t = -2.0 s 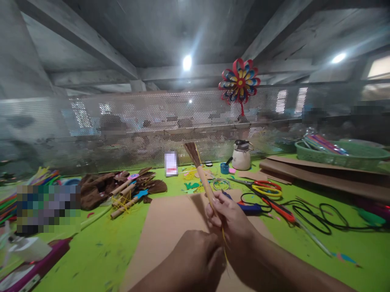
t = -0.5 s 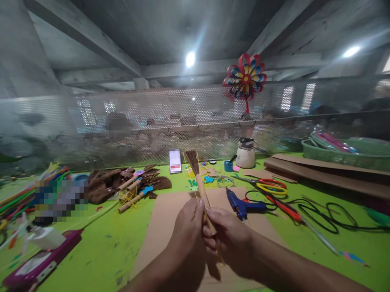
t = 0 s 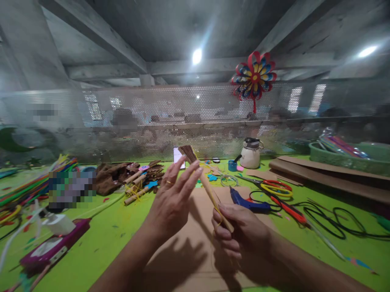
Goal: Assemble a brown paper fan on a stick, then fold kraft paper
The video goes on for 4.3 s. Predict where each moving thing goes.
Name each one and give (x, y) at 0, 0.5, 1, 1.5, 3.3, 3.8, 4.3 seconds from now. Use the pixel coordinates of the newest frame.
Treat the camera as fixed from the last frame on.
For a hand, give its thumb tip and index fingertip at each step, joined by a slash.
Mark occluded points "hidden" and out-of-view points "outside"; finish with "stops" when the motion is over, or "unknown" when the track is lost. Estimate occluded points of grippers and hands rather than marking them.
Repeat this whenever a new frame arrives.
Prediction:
brown paper fan on a stick: (206, 185) (199, 209) (200, 223) (193, 222) hidden hidden (192, 225)
small kraft paper sheet: (261, 174) (261, 174) (261, 174) (261, 174) (261, 174) (253, 171) (245, 275)
left hand: (184, 193)/(202, 172) (205, 213)/(215, 216) (207, 225)/(205, 236) (198, 224)/(192, 231) unknown
right hand: (218, 209)/(218, 223) (225, 231)/(229, 249) (242, 224)/(261, 264) (259, 204)/(257, 196) (263, 169)/(265, 174) (257, 170)/(263, 171) (246, 260)/(238, 245)

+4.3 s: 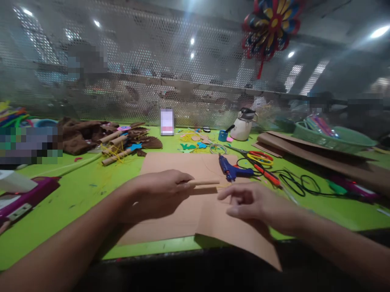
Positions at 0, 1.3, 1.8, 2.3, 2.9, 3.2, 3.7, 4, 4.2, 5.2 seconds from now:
brown paper fan on a stick: (178, 186) (179, 188) (179, 184) (176, 193) (179, 186) (180, 185) (176, 185) (174, 185) (175, 185) (179, 189)
small kraft paper sheet: (235, 227) (224, 215) (207, 202) (200, 205) stops
left hand: (193, 189)/(190, 194) (199, 193)/(193, 198) (196, 193)/(196, 194) (193, 197)/(192, 200) (194, 188)/(193, 196) (195, 187)/(199, 194) (192, 182)/(194, 188) (190, 182)/(193, 187) (190, 183)/(194, 187) (194, 190)/(193, 196)
right hand: (230, 213)/(223, 202) (215, 238)/(215, 240) (201, 215)/(203, 219) (205, 209)/(205, 213) (207, 192)/(196, 174) (208, 192)/(197, 173) (204, 195)/(197, 170) (203, 197)/(203, 196) (206, 194)/(209, 196) (224, 179)/(217, 171)

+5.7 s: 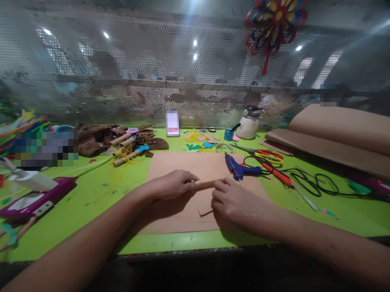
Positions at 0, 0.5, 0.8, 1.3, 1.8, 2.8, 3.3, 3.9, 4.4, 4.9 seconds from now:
brown paper fan on a stick: (186, 187) (184, 195) (183, 197) (180, 199) (179, 197) (177, 199) (178, 199) (179, 198) (181, 196) (181, 193)
small kraft paper sheet: (210, 201) (202, 206) (191, 209) stops
right hand: (214, 209)/(218, 210) (205, 215)/(210, 219) (206, 211)/(207, 217) (202, 197)/(201, 203) (200, 188)/(199, 193) (201, 194)/(202, 200) (201, 194)/(207, 195) (199, 198)/(201, 201) (197, 195)/(199, 201) (201, 188)/(203, 195)

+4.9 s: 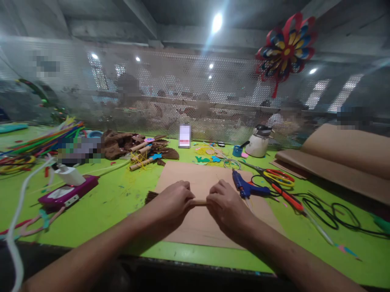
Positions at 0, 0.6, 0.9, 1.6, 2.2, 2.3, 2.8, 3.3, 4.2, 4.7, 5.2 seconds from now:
brown paper fan on a stick: (189, 201) (189, 194) (188, 192) (190, 188) (200, 160) (198, 163) (194, 167) (193, 163) stops
left hand: (198, 200)/(193, 209) (195, 196)/(192, 203) (197, 191)/(191, 200) (192, 189)/(190, 193) (208, 174)/(211, 181) (213, 174)/(215, 178) (208, 174)/(209, 175) (205, 171)/(208, 170) (202, 167)/(203, 168) stops
right hand: (209, 199)/(210, 207) (206, 195)/(204, 197) (203, 197)/(202, 200) (204, 192)/(204, 193) (218, 180)/(213, 183) (216, 183)/(211, 184) (208, 189)/(202, 185) (211, 190)/(203, 178) (205, 192)/(200, 191) (207, 189)/(204, 193) (207, 187)/(201, 191)

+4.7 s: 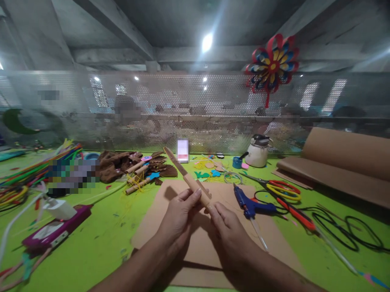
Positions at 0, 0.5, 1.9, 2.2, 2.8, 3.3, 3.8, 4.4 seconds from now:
brown paper fan on a stick: (191, 182) (191, 184) (193, 181) (192, 183) (186, 190) (186, 188) (187, 189) (191, 184)
left hand: (203, 191)/(205, 189) (201, 190)/(203, 188) (202, 191)/(205, 185) (204, 191)/(204, 189) (201, 192)/(199, 194) (200, 189)/(197, 196) (198, 186)/(201, 194) (202, 192)/(202, 187)
right hand: (209, 216)/(206, 219) (208, 214)/(202, 218) (213, 208)/(205, 219) (209, 210)/(208, 220) (204, 218)/(200, 219) (202, 214)/(206, 227) (205, 213)/(208, 228) (211, 209)/(209, 219)

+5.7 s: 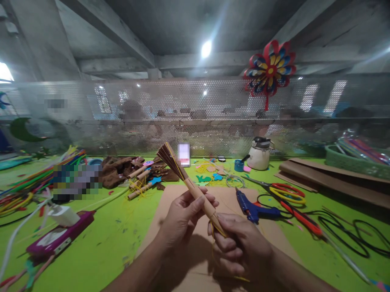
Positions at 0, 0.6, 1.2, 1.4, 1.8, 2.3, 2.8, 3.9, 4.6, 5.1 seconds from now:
left hand: (205, 199)/(206, 192) (205, 199)/(209, 192) (205, 202)/(210, 194) (204, 198)/(208, 193) (204, 195)/(206, 191) (200, 190)/(202, 189) (192, 187)/(198, 187) (192, 194)/(199, 192) (206, 196)/(202, 191) (208, 195)/(211, 193)
right hand: (218, 218)/(216, 232) (220, 218)/(215, 233) (219, 218)/(216, 238) (215, 215)/(209, 226) (214, 219)/(208, 231) (212, 219)/(205, 226) (210, 224)/(205, 230) (209, 222)/(207, 232) (206, 220)/(206, 235) (209, 219)/(207, 230)

